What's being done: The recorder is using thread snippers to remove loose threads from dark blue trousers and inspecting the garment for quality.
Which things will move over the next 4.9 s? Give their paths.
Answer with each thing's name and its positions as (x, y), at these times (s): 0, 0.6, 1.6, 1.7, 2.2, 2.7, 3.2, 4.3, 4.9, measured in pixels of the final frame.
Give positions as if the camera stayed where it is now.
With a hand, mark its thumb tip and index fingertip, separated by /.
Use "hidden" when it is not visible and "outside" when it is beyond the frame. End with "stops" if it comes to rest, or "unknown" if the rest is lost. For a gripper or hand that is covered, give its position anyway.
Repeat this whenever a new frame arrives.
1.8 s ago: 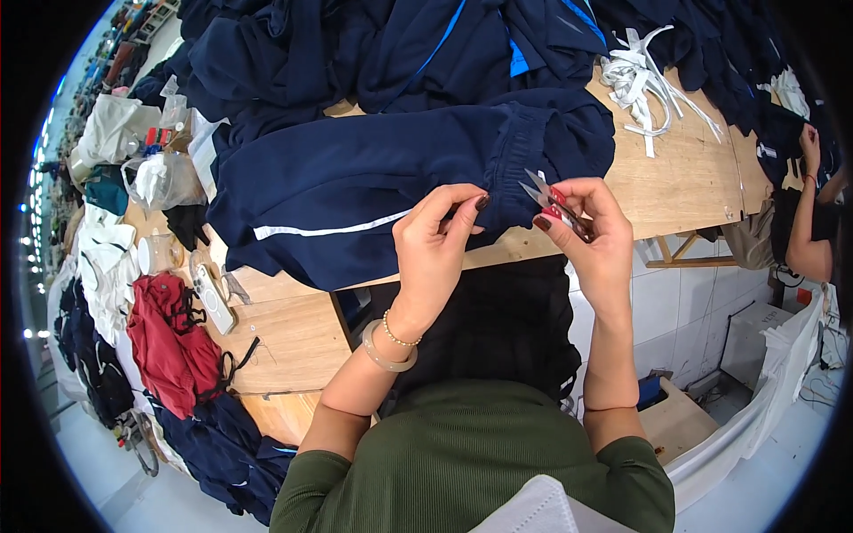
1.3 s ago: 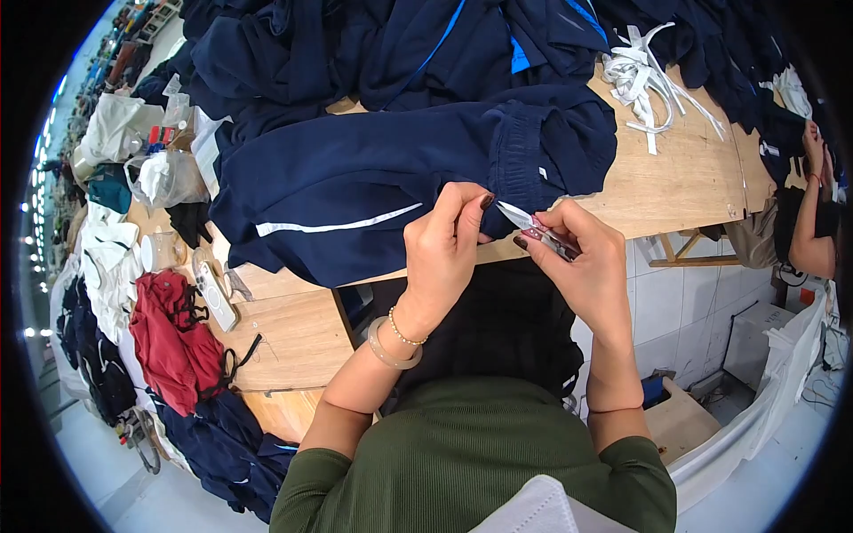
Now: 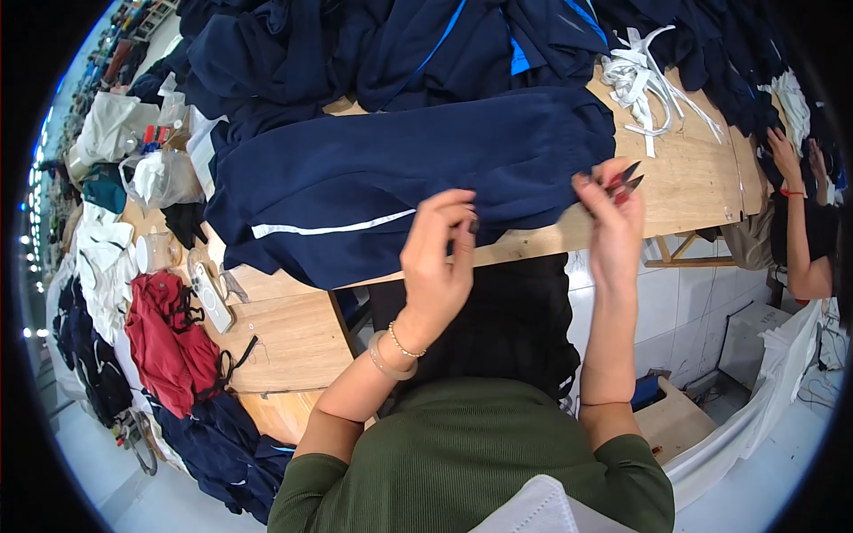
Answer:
red-handled thread snippers: (621, 187) (607, 177) (620, 155) (634, 146) (568, 31) (592, 68) (610, 129) (563, 175) (560, 163)
navy trousers with white stripe: (413, 180) (414, 177) (395, 187) (398, 185) (400, 153) (408, 156) (416, 158) (424, 165) (403, 165)
left hand: (464, 218)/(468, 212) (446, 188)/(442, 165) (260, 235)/(258, 225) (273, 226)/(270, 217) (208, 176)/(215, 175) (218, 176)/(224, 181) (218, 183)/(208, 188) (516, 124)/(516, 121) (493, 123)/(496, 119)
right hand: (582, 178)/(605, 187) (589, 178)/(600, 176) (598, 158)/(605, 151) (612, 152)/(617, 147) (541, 49)/(549, 45) (555, 70)/(566, 74) (572, 124)/(570, 127) (549, 171)/(568, 184) (549, 164)/(564, 169)

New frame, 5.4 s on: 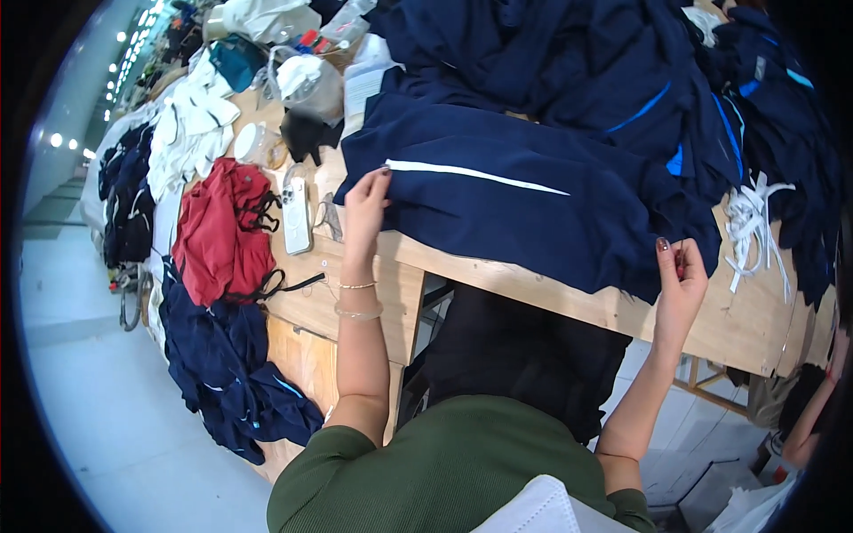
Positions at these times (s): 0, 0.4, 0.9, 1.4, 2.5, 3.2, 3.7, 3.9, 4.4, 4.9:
red-handled thread snippers: (680, 260) (584, 224) (502, 177) (565, 198) (699, 267) (604, 281) (647, 299) (656, 293) (656, 273) (636, 256)
navy trousers with white stripe: (533, 200) (522, 196) (545, 197) (575, 212) (584, 220) (595, 218) (602, 215) (603, 215) (615, 215) (620, 214)
left hand: (384, 170)/(392, 171) (382, 167)/(377, 151) (426, 193)/(430, 176) (505, 221)/(517, 199) (451, 232)/(456, 204) (456, 234)/(493, 210) (508, 233)/(531, 220) (521, 235)/(535, 227) (542, 230)/(565, 232) (553, 227)/(577, 227)
right hand: (660, 242)/(669, 263) (561, 221)/(567, 217) (469, 170)/(467, 153) (525, 189)/(526, 172) (677, 273)/(671, 260) (583, 261)/(593, 232) (617, 275)/(620, 258) (628, 273)/(630, 256) (635, 282)/(655, 264) (627, 265)/(650, 260)

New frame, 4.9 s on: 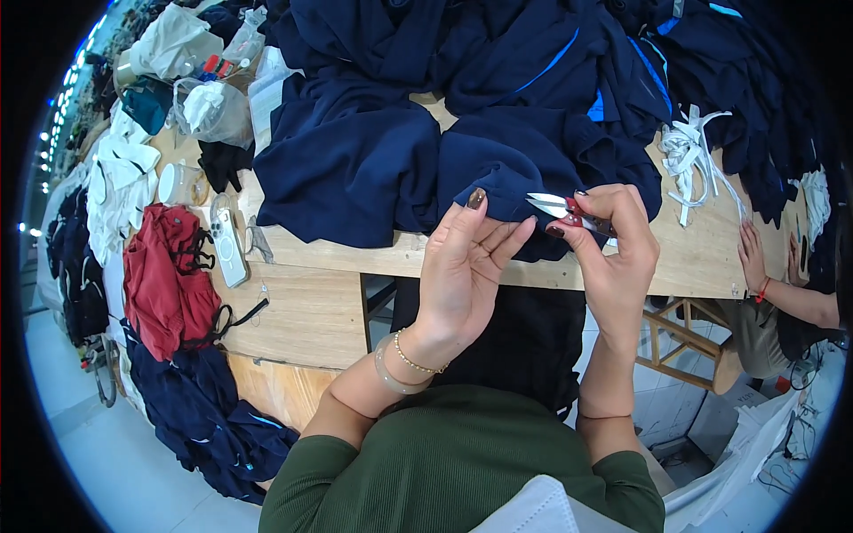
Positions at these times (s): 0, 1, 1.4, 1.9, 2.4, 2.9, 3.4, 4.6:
red-handled thread snippers: (568, 211) (568, 203) (586, 206) (621, 175) (595, 147) (569, 206) (594, 195) (572, 198)
navy trousers with white stripe: (540, 171) (537, 168) (545, 170) (551, 179) (548, 186) (545, 172) stops
left hand: (469, 200)/(496, 194) (464, 197)/(502, 180) (491, 223)/(501, 195) (507, 197)/(515, 172) (510, 226)/(530, 209) (493, 187)/(520, 197) (487, 181)/(516, 192) (485, 177)/(516, 186)
right hand: (559, 221)/(583, 212) (558, 215)/(583, 202) (553, 198)/(556, 187) (580, 163)/(567, 171) (554, 149)/(550, 155) (539, 212)/(538, 182) (573, 201)/(592, 184) (556, 209)/(579, 191)

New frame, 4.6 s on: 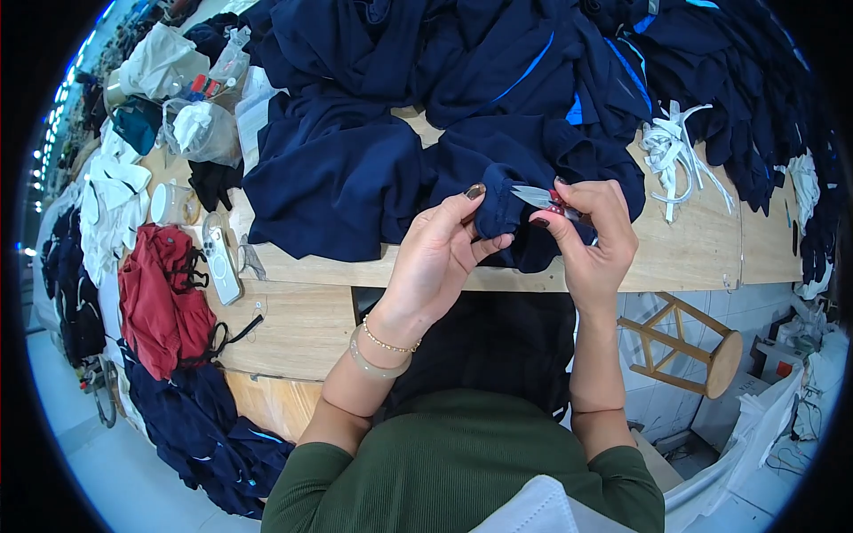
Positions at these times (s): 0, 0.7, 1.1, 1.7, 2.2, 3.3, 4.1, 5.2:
red-handled thread snippers: (552, 203) (549, 204) (559, 208) (546, 209) (542, 208) (608, 183) (523, 229) (567, 241)
left hand: (465, 187)/(496, 194) (467, 189)/(498, 196) (466, 189)/(498, 196) (469, 191)/(499, 199) (473, 193)/(500, 202) (436, 183)/(460, 184) (437, 179)/(466, 181) (388, 189)/(399, 181)
right hand: (537, 214)/(559, 195) (533, 215)/(554, 195) (541, 217)/(561, 196) (533, 224)/(554, 197) (530, 222)/(550, 195) (587, 196)/(565, 181) (506, 231)/(527, 224) (542, 242)/(552, 247)

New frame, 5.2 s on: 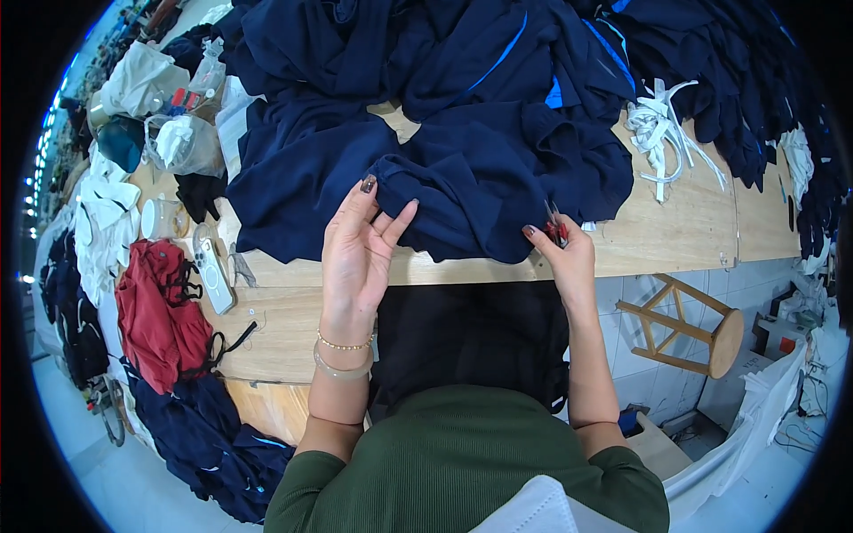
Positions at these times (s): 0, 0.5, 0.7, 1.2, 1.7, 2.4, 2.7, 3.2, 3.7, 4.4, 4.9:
red-handled thread snippers: (556, 228) (638, 198) (626, 197) (637, 190) (624, 205) (613, 205) (755, 113) hidden hidden (665, 199) (548, 164)
navy trousers with white stripe: (500, 180) (481, 182) (472, 182) (473, 176) (474, 176) (472, 178) (528, 136) outside (555, 91) (520, 148) (520, 148)
left hand: (365, 187)/(376, 179) (336, 220)/(344, 216) (334, 217)/(334, 221) (346, 180)/(352, 173) (325, 170)/(326, 162) (283, 182)/(281, 173) (131, 120)/(133, 99) unknown
right hand: (530, 230)/(541, 235) (614, 188)/(617, 190) (606, 190)/(609, 184) (639, 164)/(623, 135) (607, 202)/(606, 204) (601, 197)/(594, 209) (725, 112)/(719, 109) unknown

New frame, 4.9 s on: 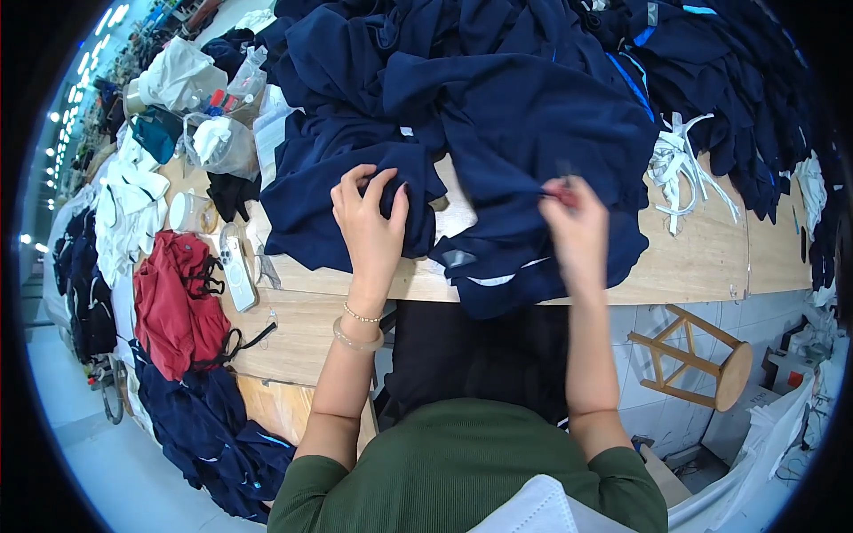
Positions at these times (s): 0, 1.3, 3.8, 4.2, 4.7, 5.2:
red-handled thread snippers: (566, 193) (707, 259) (654, 142) (648, 127) (671, 225) (622, 291)
navy trousers with white stripe: (540, 167) (575, 187) (549, 140) (549, 140) hidden hidden
navy garment with light blue patch: (346, 207) (344, 200) (337, 190) (470, 175) (525, 219) (539, 207)
left hand: (403, 190)/(396, 173) (419, 101)/(416, 65) (379, 199)/(370, 176) (478, 203)/(460, 135) (462, 262)/(451, 231) (433, 224)/(453, 200)
right hand: (548, 201)/(548, 191) (688, 246)/(686, 242) (655, 152)/(648, 132) (602, 127)/(611, 100) (658, 218)/(654, 209) (617, 286)/(620, 276)

